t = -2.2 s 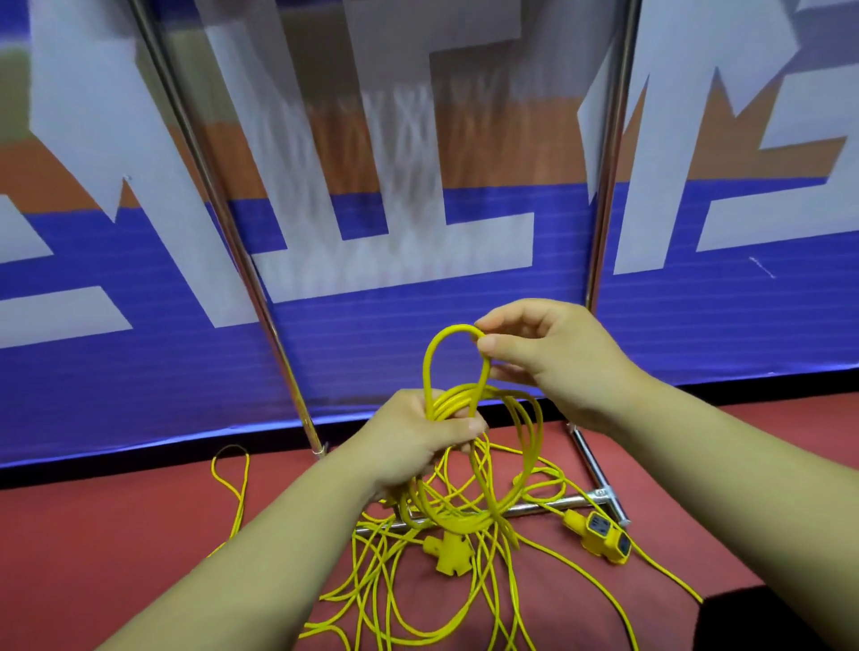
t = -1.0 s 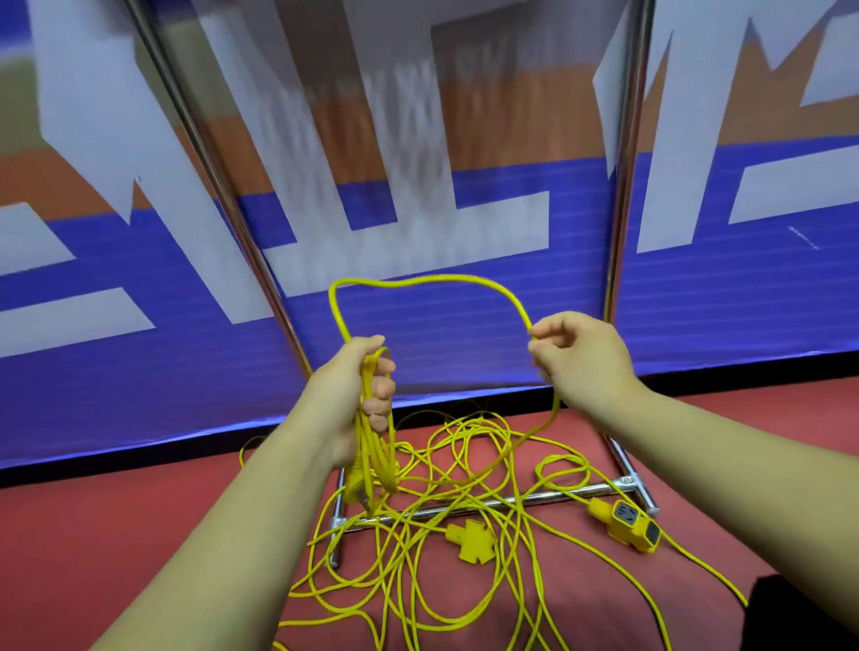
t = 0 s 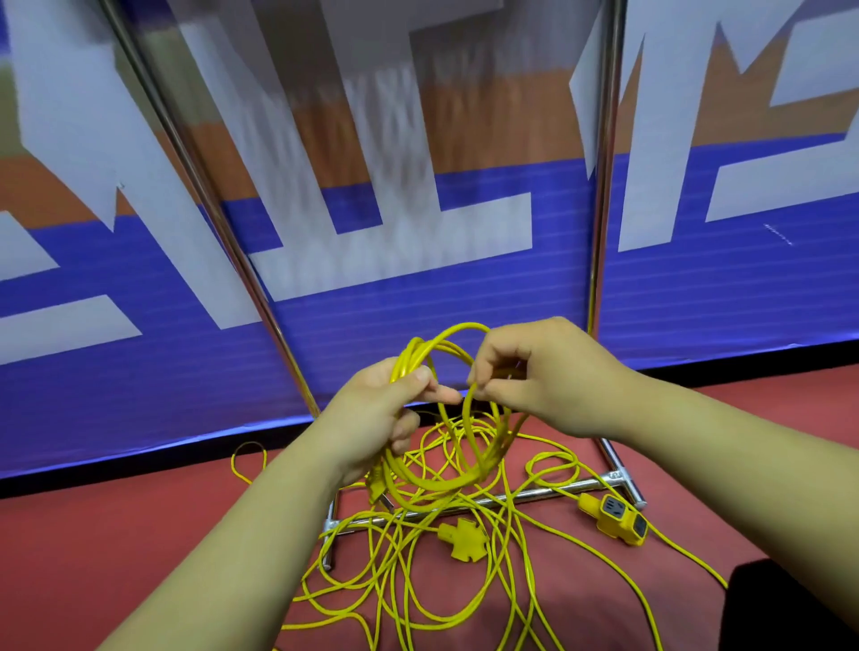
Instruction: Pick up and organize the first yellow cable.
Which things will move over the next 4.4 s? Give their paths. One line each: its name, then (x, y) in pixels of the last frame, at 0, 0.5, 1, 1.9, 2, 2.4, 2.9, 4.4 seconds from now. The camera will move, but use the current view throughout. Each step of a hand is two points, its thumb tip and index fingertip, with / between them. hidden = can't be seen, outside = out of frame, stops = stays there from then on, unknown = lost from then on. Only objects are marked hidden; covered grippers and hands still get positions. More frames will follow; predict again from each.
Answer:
yellow extension cable: (436, 436) (437, 399) (355, 368) (431, 443) (440, 439) (435, 439) (406, 390) (469, 395)
left hand: (426, 369)/(430, 383) (440, 362)/(431, 368) (306, 313)/(306, 322) (428, 376)/(439, 400) (430, 367)/(445, 389) (426, 360)/(442, 379) (353, 315)/(359, 341) (479, 380)/(473, 382)
right hand: (482, 388)/(478, 386) (498, 407)/(522, 375) (486, 417)/(492, 405) (466, 318)/(460, 315) (479, 307)/(474, 306) (476, 333)/(472, 333) (472, 380)/(482, 367) (500, 290)/(501, 276)

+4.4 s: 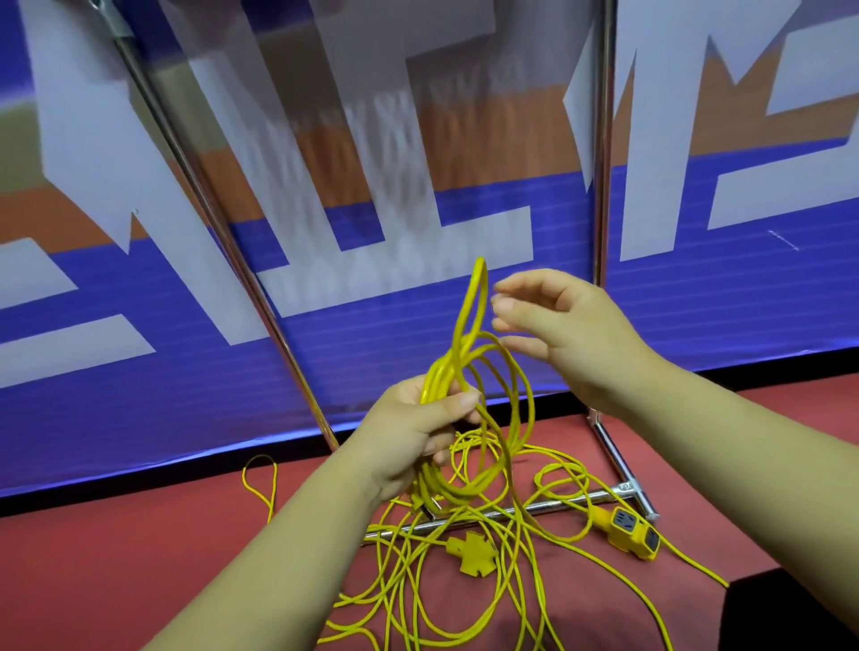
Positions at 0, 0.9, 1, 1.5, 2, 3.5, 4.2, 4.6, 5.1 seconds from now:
yellow extension cable: (467, 409) (342, 420) (339, 417) (387, 431) (370, 418) (386, 394) (433, 433) (452, 438) (404, 407)
left hand: (476, 395)/(472, 397) (322, 351)/(330, 365) (319, 352)/(322, 364) (398, 389)/(404, 397) (366, 360)/(374, 366) (331, 332)/(335, 353) (449, 412)/(449, 393) (467, 415)/(457, 420) (395, 364)/(395, 367)
right hand: (495, 306)/(496, 292) (505, 412)/(514, 430) (479, 434)/(489, 447) (440, 417)/(430, 406) (500, 360)/(497, 361) (482, 391)/(501, 376) (464, 336)/(466, 322) (469, 333)/(470, 317) (469, 401)/(476, 381)

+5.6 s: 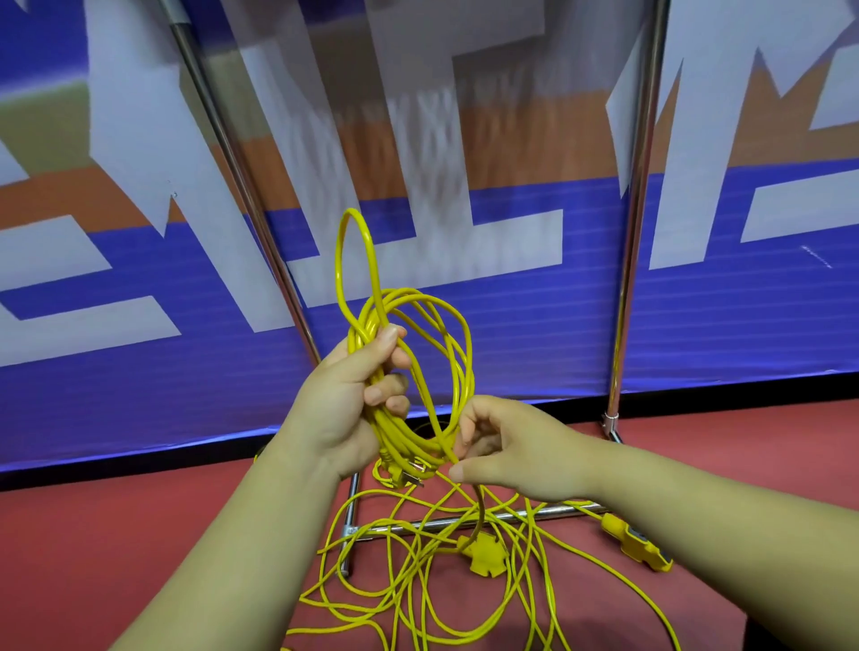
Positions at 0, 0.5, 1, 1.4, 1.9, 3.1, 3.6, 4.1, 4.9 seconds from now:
yellow extension cable: (413, 383) (401, 400) (394, 402) (444, 438) (429, 379) (456, 430) (464, 427) (430, 411) (443, 397)
left hand: (397, 329)/(399, 333) (397, 347)/(408, 353) (379, 333)/(381, 354) (444, 379)/(450, 394) (394, 317)/(398, 331) (442, 357)/(449, 375) (459, 365)/(448, 379) (447, 382)/(436, 379) (437, 353)/(444, 358)
right hand: (453, 476)/(469, 444) (463, 408)/(473, 393) (501, 439)/(497, 447) (481, 410)/(474, 397) (512, 434)/(522, 410) (515, 315)/(510, 313) (519, 341)/(537, 336) (509, 360)/(516, 342) (506, 362)/(509, 349)

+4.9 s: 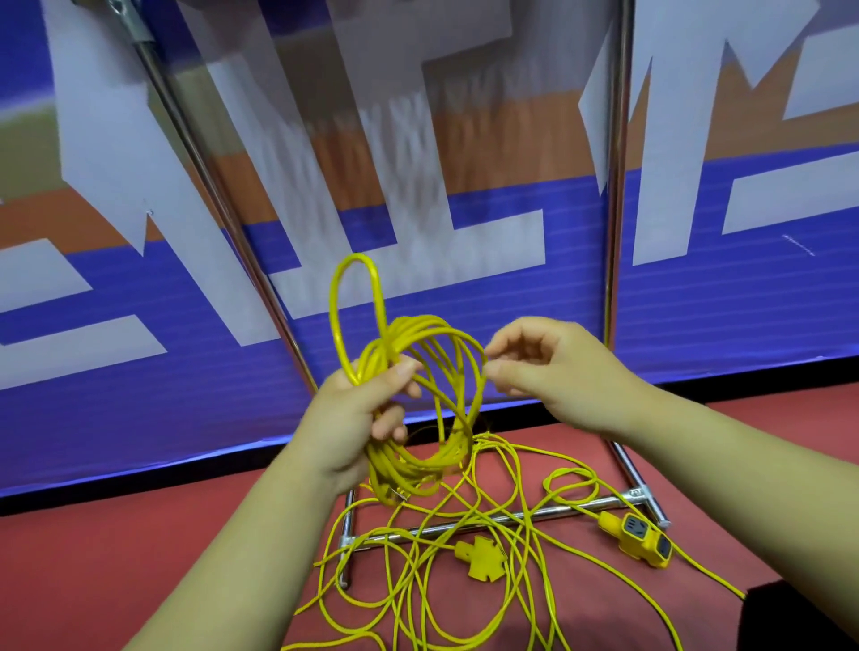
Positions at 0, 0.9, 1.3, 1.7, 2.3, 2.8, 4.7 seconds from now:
yellow extension cable: (419, 409) (358, 405) (423, 441) (453, 420) (405, 435) (344, 455) (427, 485)
left hand: (411, 365)/(419, 370) (326, 349)/(345, 340) (445, 430)/(446, 417) (462, 393)/(465, 405) (398, 376)/(404, 388) (330, 377)/(340, 397) (435, 425)/(423, 428)
right hand: (482, 370)/(485, 357) (430, 415)/(449, 405) (468, 332)/(485, 321) (498, 345)/(516, 336) (468, 403)/(479, 387) (495, 415)/(485, 418) (507, 326)/(523, 328)

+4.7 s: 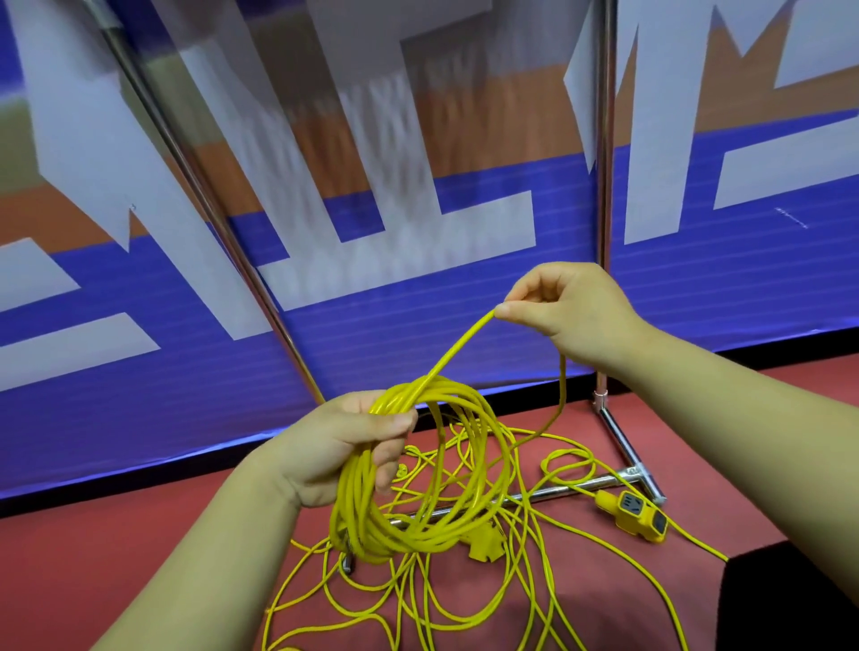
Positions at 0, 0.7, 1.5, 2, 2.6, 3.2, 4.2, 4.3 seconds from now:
yellow extension cable: (416, 470) (412, 437) (469, 446) (390, 379) (341, 421) (343, 407) (396, 417) (404, 424)
left hand: (420, 410)/(411, 414) (397, 388)/(396, 391) (494, 427)/(480, 430) (354, 333)/(363, 331) (328, 357)/(328, 360) (302, 333)/(309, 348) (399, 382)/(400, 375) (410, 389)/(412, 380)
right hand: (493, 309)/(509, 311) (465, 354)/(467, 359) (464, 327)/(463, 322) (454, 440)/(469, 411) (488, 374)/(492, 367) (474, 407)/(474, 418) (459, 416)/(442, 398) (458, 410)/(450, 390)

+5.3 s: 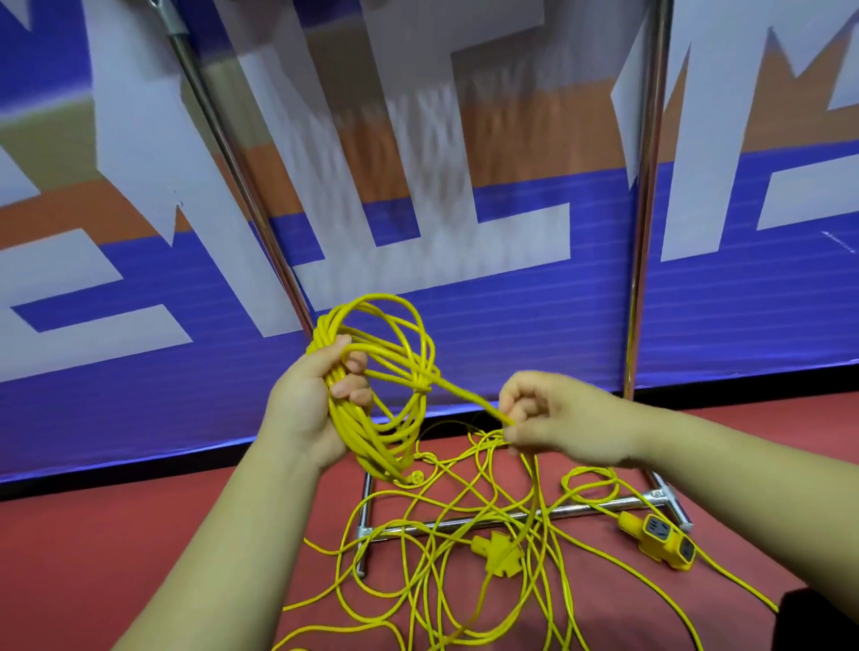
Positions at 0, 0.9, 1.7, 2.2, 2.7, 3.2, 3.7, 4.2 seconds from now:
yellow extension cable: (383, 392) (429, 435) (474, 428) (456, 458) (491, 444) (514, 444) (404, 368) (346, 454)
left hand: (349, 337)/(348, 342) (437, 372)/(440, 389) (464, 362)/(455, 376) (468, 393)/(460, 413) (520, 431)/(520, 418) (536, 421)/(522, 424) (377, 319)/(379, 325) (366, 387)/(367, 396)
right hand: (505, 436)/(506, 419) (498, 373)/(490, 374) (520, 351)/(536, 347) (531, 325)/(533, 320) (492, 343)/(501, 328) (515, 313)/(516, 312) (467, 493)/(479, 466) (467, 358)/(483, 349)

